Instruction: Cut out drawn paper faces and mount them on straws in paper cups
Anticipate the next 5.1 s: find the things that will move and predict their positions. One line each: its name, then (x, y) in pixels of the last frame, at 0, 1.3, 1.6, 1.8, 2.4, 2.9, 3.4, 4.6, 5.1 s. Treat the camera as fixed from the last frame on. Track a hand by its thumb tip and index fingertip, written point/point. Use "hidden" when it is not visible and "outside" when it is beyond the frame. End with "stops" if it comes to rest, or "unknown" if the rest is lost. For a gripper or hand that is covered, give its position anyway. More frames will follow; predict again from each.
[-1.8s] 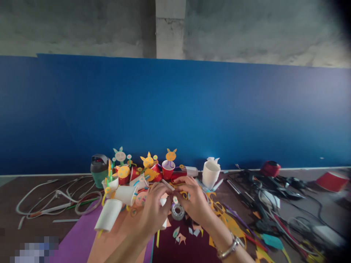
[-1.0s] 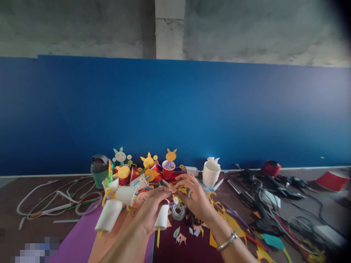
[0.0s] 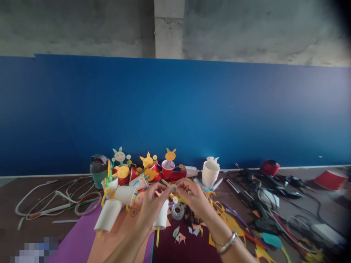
white paper cup with pink face on yellow straw: (162, 215) (166, 213) (176, 211) (177, 214) (174, 214) (175, 212) (176, 213) (181, 220) (176, 213)
left hand: (171, 188)/(170, 192) (167, 216)/(161, 206) (175, 220)/(171, 199) (174, 221)/(176, 200) (173, 221)/(170, 198) (171, 218)/(168, 197) (172, 221)/(169, 197) (180, 230)/(177, 202) (176, 217)/(168, 195)
right hand: (175, 188)/(176, 193) (175, 189)/(176, 194) (175, 191)/(174, 195) (173, 193)/(172, 197) (182, 184)/(180, 189) (175, 191)/(175, 198) (177, 191)/(176, 195) (176, 195)/(176, 198) (183, 182)/(179, 178)

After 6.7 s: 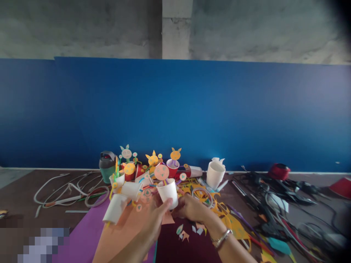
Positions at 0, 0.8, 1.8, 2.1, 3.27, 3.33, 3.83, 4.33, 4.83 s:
white paper cup with pink face on yellow straw: (168, 194) (168, 194) (164, 208) (166, 211) (169, 222) stops
short straw with small round paper cutout: (182, 178) (179, 177) (177, 189) (179, 193) (184, 208) stops
short white straw piece: hidden hidden hidden (153, 193) (165, 192) (165, 191) (165, 191) (165, 188) (167, 189)
left hand: (171, 197)/(166, 185) (170, 197)/(164, 181) (160, 189)/(157, 191) (163, 192)/(160, 196) (168, 195)/(169, 196) (166, 195)/(168, 195) (165, 197)/(167, 195) (166, 198)/(166, 195) (170, 192)/(171, 193)
right hand: (175, 217)/(175, 218) (181, 198)/(177, 192) (185, 227)/(179, 226) (187, 227)/(183, 226) (177, 212)/(178, 215) (175, 232)/(179, 232) outside/(166, 257) (172, 248)/(174, 240) (200, 202)/(198, 200)

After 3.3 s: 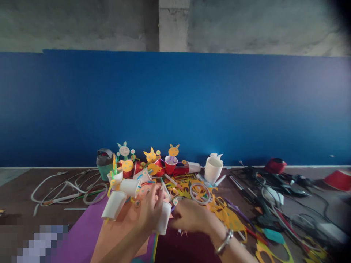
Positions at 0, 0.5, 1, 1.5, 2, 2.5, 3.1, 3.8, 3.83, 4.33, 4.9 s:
short white straw piece: (163, 187) (163, 187) (163, 185) (165, 185) (170, 181) stops
small strip of white tape: hidden hidden hidden hidden (180, 176) (182, 175) (178, 181) (176, 182) (176, 181) (176, 176) (174, 182)
left hand: (164, 191)/(166, 191) (163, 193)/(165, 191) (164, 193)/(165, 191) (168, 188)/(169, 189) (175, 180)/(175, 182) (180, 189)/(183, 188) (176, 183)/(175, 186) (173, 187)/(174, 188) (173, 187)/(174, 188) (172, 186)/(173, 188) (172, 191)/(175, 196)
right hand: (173, 226)/(177, 226) (157, 261)/(165, 250) (170, 242)/(172, 234) (198, 197)/(196, 195) (183, 186)/(184, 188) (185, 188)/(186, 189) (182, 185)/(180, 189) (178, 186)/(180, 192) stops

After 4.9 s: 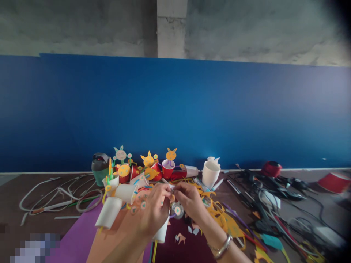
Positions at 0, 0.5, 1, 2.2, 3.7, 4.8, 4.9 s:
left hand: (169, 197)/(173, 202) (169, 186)/(163, 188) (171, 187)/(167, 189) (174, 190)/(168, 182) (169, 188)/(171, 193) (169, 190)/(173, 194) (170, 191)/(174, 194)
right hand: (176, 192)/(176, 197) (192, 193)/(191, 194) (180, 186)/(179, 191) (175, 190)/(176, 194) (177, 188)/(174, 191) (178, 188)/(175, 195) (178, 188)/(175, 196)

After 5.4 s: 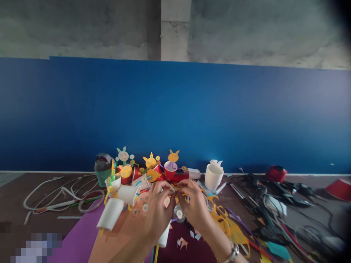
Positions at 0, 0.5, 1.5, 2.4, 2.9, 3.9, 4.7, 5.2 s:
right hand: (181, 193)/(178, 200) (180, 192)/(176, 198) (181, 193)/(176, 197) (181, 194)/(179, 198) (185, 187)/(184, 192) (182, 190)/(181, 193) (183, 194)/(181, 196) (181, 194)/(178, 197)

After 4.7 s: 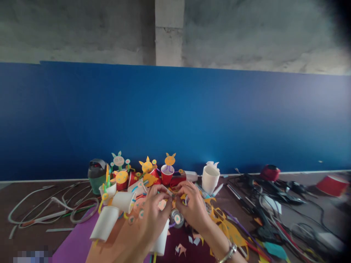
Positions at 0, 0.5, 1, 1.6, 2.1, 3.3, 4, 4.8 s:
short white straw piece: (169, 192) (169, 192) (167, 190) (162, 189) stops
left hand: (171, 197)/(173, 201) (170, 200)/(174, 204) (167, 194)/(169, 200) (160, 190)/(160, 195) (159, 190)/(159, 195) (161, 192)/(161, 197) (162, 193)/(165, 197) (161, 195)/(164, 199)
right hand: (180, 198)/(178, 200) (178, 198)/(175, 202) (183, 194)/(182, 198) (192, 189)/(189, 194) (196, 192)/(194, 196) (197, 189)/(194, 186) (173, 202)/(166, 189) (169, 193)/(167, 195)

